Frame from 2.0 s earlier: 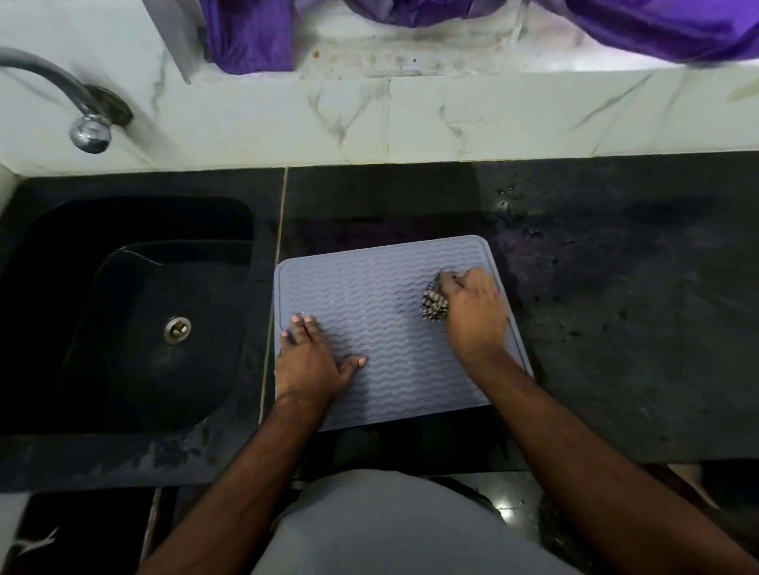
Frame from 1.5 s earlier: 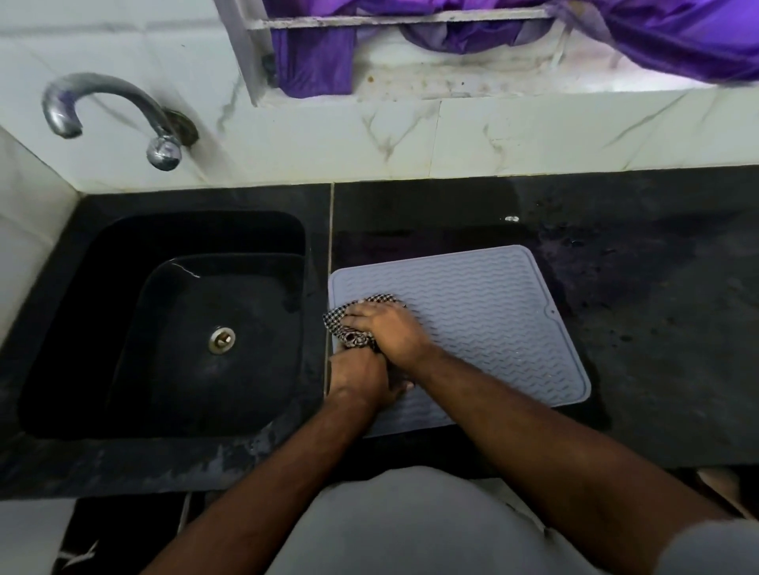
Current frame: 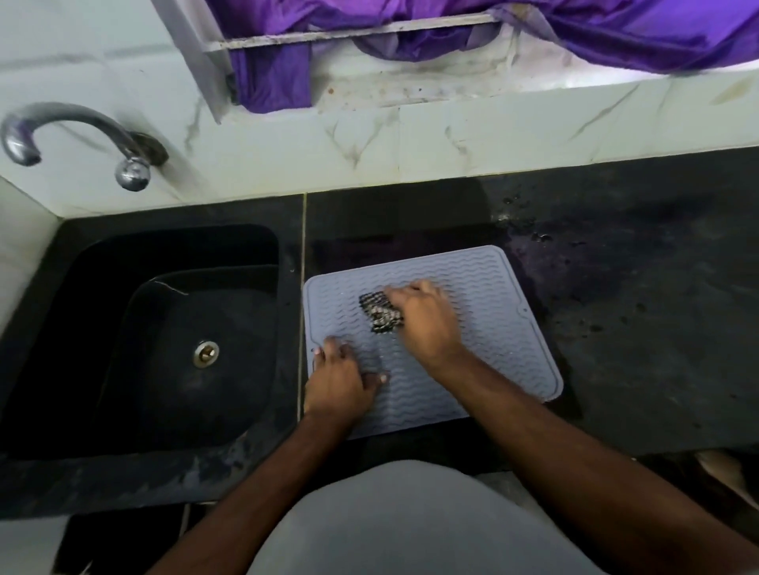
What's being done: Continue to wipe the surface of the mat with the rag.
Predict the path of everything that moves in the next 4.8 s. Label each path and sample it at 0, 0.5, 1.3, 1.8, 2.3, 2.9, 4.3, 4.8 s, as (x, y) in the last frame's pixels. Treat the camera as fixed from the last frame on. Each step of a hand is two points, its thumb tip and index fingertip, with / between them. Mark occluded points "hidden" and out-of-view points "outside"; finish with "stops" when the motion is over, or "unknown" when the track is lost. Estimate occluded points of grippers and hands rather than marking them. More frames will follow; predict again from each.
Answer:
black-and-white checkered rag: (383, 311) (381, 328) (487, 308) (346, 343) (439, 339) (495, 322) (497, 340) (333, 379)
left hand: (386, 371)/(341, 341) (401, 379)/(355, 352) (399, 380)/(339, 342) (384, 402)/(360, 385) (387, 410)/(363, 366) (383, 409)/(362, 367) (384, 412)/(356, 363) (354, 455)/(348, 427)
right hand: (405, 318)/(384, 284) (383, 349)/(360, 321) (511, 310)/(499, 286) (348, 352)/(325, 340) (442, 346)/(426, 331) (510, 325)/(498, 314) (513, 343)/(508, 331) (330, 378)/(314, 361)

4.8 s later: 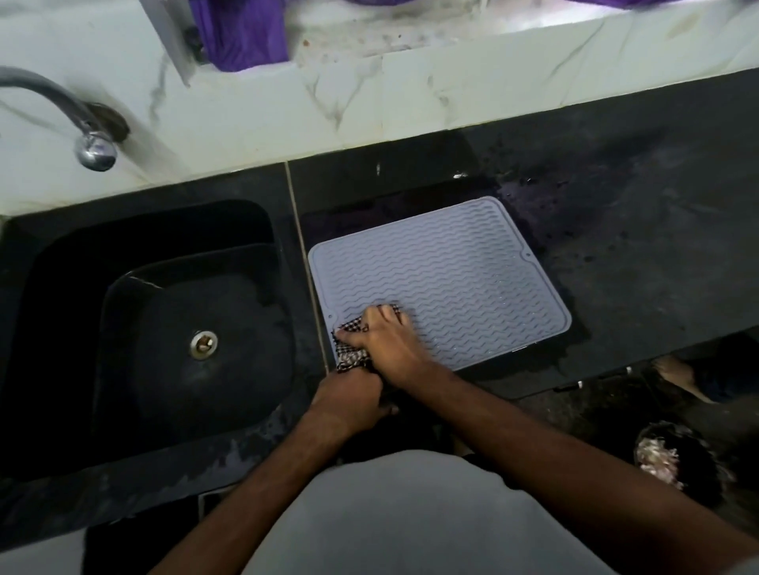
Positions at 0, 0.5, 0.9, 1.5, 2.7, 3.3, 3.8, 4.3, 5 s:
black-and-white checkered rag: (358, 340) (438, 318) (528, 286) (524, 274) (519, 303) (519, 295) (551, 282) (541, 303) (495, 325)
left hand: (393, 406)/(380, 383) (412, 376)/(392, 356) (427, 349)/(396, 343) (451, 356)/(420, 314) (450, 356)/(422, 320) (452, 355)/(422, 319) (451, 356)/(424, 321) (453, 356)/(431, 329) (438, 316)/(407, 264)
right hand: (355, 340)/(335, 326) (438, 315)/(422, 302) (544, 282)/(530, 269) (539, 281)/(529, 263) (529, 304)/(513, 287) (524, 301)/(514, 279) (565, 287)/(558, 277) (550, 321)/(547, 295) (473, 337)/(488, 310)

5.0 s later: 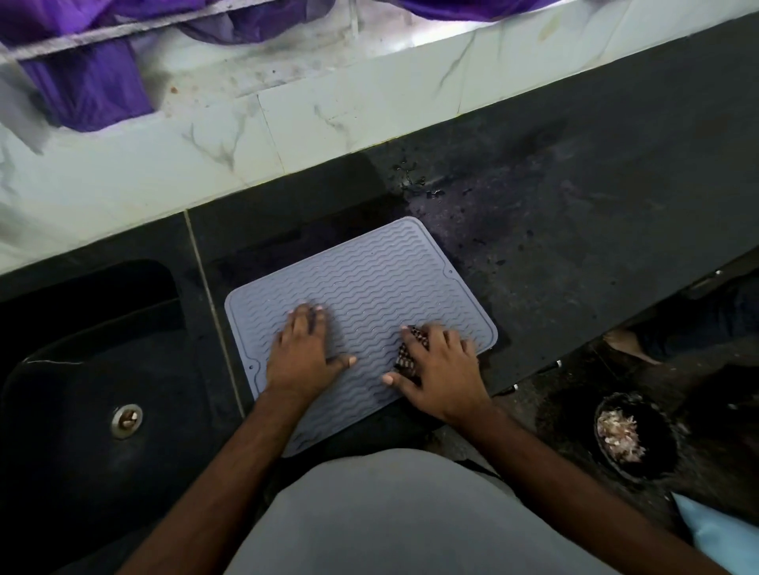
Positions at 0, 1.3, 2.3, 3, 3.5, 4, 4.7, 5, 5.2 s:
black-and-white checkered rag: (414, 351) (429, 304) (359, 305) (332, 292) (378, 266) (344, 278) (379, 255) (320, 271) (320, 273)
left hand: (356, 351)/(320, 302) (351, 360)/(304, 309) stops
right hand: (390, 369)/(408, 334) (425, 304)/(432, 291) (359, 302)/(346, 288) (321, 298)/(311, 288) (372, 271)/(366, 263) (346, 279)/(336, 260) (382, 252)/(375, 245) (316, 274)/(315, 262) (322, 271)/(318, 265)

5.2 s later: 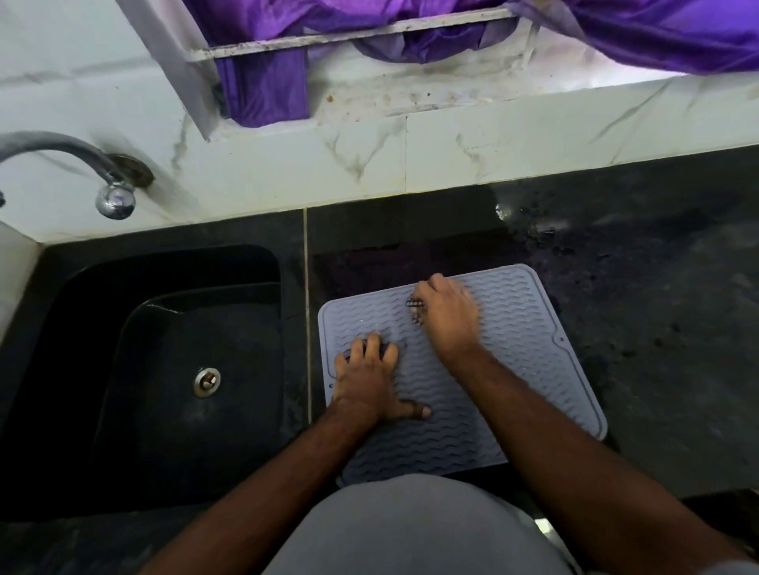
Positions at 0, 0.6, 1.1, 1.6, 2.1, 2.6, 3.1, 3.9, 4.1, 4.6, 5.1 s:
black-and-white checkered rag: (419, 308) (401, 304) (429, 295) (343, 328) (391, 309) (377, 323) (355, 332) (372, 330) (353, 340) (360, 349) (386, 341)
left hand: (429, 412)/(395, 343) (426, 409)/(392, 344) (413, 387)/(374, 332) (373, 385)/(333, 327) (373, 390)/(335, 332) (371, 393)/(335, 342) (373, 392)/(337, 346) (374, 390)/(331, 331) (372, 388)/(332, 330) (372, 384)/(329, 334) (371, 385)/(326, 335)
right hand: (421, 306)/(419, 299) (399, 307)/(392, 293) (432, 297)/(422, 283) (354, 326)/(342, 319) (395, 311)/(384, 303) (385, 326)/(379, 314) (356, 330)/(346, 318) (373, 319)/(368, 306) (349, 345)/(339, 329) (359, 352)/(349, 330) (387, 346)/(382, 333)

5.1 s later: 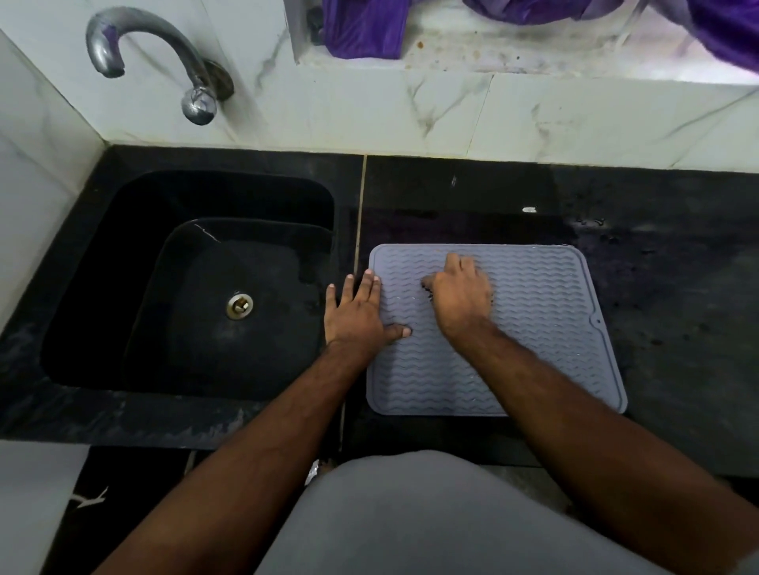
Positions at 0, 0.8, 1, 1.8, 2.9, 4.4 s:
black-and-white checkered rag: (432, 288) (436, 296) (505, 318) (517, 321) (442, 303) (473, 306)
left hand: (412, 324)/(375, 273) (412, 327)/(376, 274) (413, 326)/(376, 272) (418, 326)/(378, 271) (410, 352)/(382, 294) (403, 355)/(379, 285)
right hand: (432, 292)/(428, 281) (436, 299)/(424, 283) (448, 304)/(449, 290) (455, 306)/(448, 297) (443, 308)/(431, 293) (471, 317)/(456, 298)

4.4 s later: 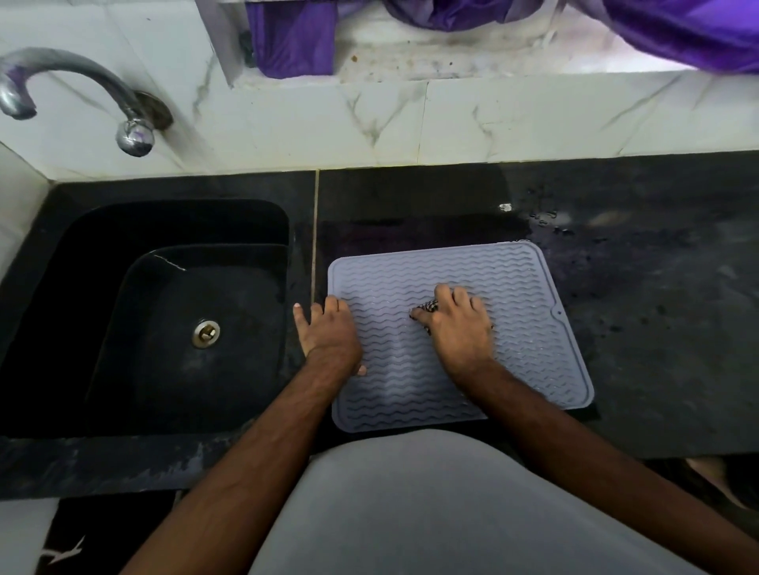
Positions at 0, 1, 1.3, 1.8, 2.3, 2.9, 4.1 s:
black-and-white checkered rag: (431, 312) (501, 305) (526, 303) (572, 305) (523, 308) (366, 356) (399, 330)
left hand: (365, 368)/(336, 299) (353, 346)/(338, 297) (354, 346)/(338, 298) (351, 365)/(339, 305) (362, 369)/(339, 305) stops
right hand: (429, 323)/(414, 305) (505, 318)/(487, 302) (531, 316)/(515, 304) (570, 317)/(559, 301) (526, 320)/(506, 300) (369, 353)/(361, 328) (403, 348)/(388, 325)

